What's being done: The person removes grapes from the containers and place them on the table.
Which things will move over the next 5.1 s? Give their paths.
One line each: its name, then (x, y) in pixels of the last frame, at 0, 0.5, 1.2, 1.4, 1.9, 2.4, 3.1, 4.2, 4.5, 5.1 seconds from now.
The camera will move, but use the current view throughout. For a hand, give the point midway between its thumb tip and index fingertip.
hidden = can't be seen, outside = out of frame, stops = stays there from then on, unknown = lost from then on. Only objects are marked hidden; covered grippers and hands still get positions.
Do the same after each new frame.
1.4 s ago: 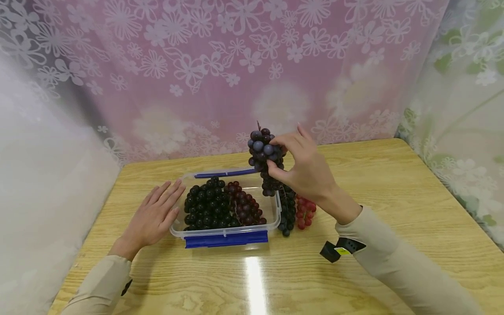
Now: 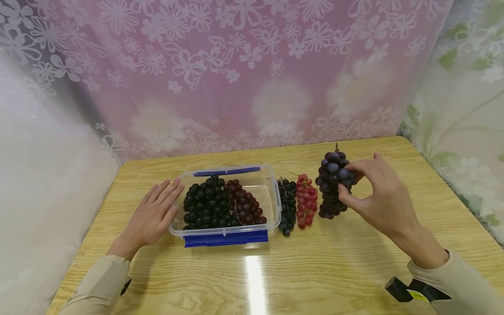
large dark purple grape bunch: (333, 183) (333, 196) (330, 193) stops
right hand: (349, 178) (346, 187) (340, 178) (337, 177) (334, 176) (332, 173) (332, 171) (341, 169) (339, 172) (333, 172)

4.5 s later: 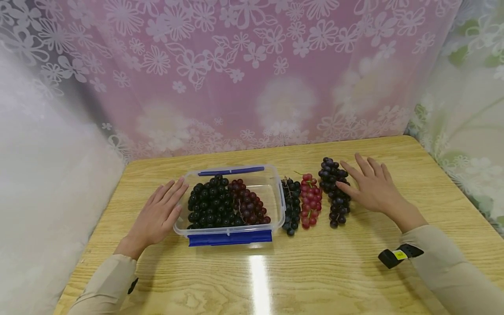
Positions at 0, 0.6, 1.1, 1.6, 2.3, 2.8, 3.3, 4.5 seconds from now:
right hand: (344, 172) (338, 172) (326, 172) unknown

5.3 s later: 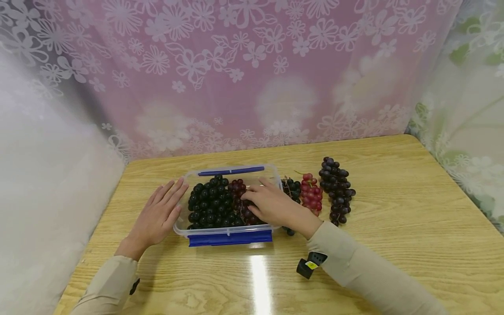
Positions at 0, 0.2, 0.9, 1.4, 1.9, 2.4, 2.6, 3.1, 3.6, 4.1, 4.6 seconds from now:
dark red grape bunch: (244, 204) (244, 204) (245, 204) (245, 204) (246, 203) (247, 203) (247, 202) (249, 199) (254, 192) (271, 179) (295, 166)
right hand: (250, 203) (250, 203) (251, 202) (250, 203) (249, 198) (248, 191) (249, 190) (251, 184) (257, 175) (274, 164) (302, 154)

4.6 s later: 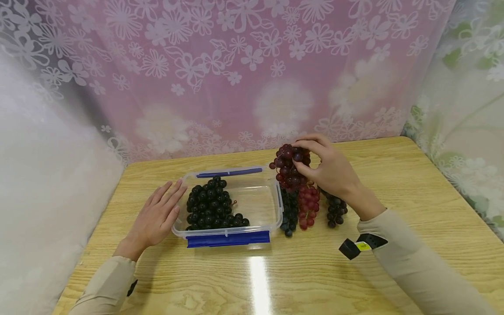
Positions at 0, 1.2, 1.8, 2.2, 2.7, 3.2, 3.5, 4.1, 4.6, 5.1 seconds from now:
dark red grape bunch: (291, 167) (350, 163) (358, 181) (357, 182) (360, 190) (356, 190) (354, 189) (355, 190) (357, 191) (359, 188)
right hand: (299, 155) (361, 154) (367, 172) (369, 177) (375, 189) (368, 191) (365, 189) (366, 188) (368, 187) (372, 181)

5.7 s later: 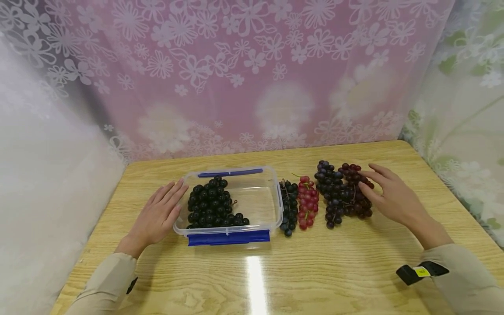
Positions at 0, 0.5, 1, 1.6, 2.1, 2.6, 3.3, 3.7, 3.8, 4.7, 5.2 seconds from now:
right hand: (363, 178) (345, 175) unknown

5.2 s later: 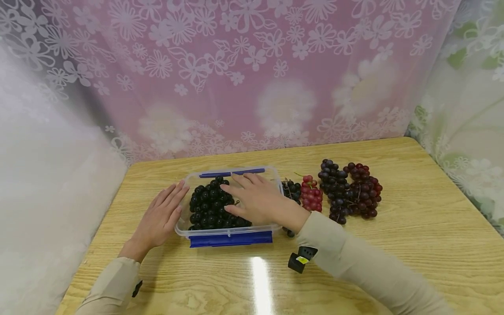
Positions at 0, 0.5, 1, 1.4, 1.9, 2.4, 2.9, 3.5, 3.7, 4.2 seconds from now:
glossy green-black grape bunch: (211, 201) (211, 201) (211, 201) (211, 201) (209, 201) (206, 201) (205, 202) (206, 202) (207, 200) (210, 191)
right hand: (228, 196) (226, 197) (216, 201) (216, 198) (216, 198) (215, 196) (214, 195) (211, 196) (210, 192) (214, 179)

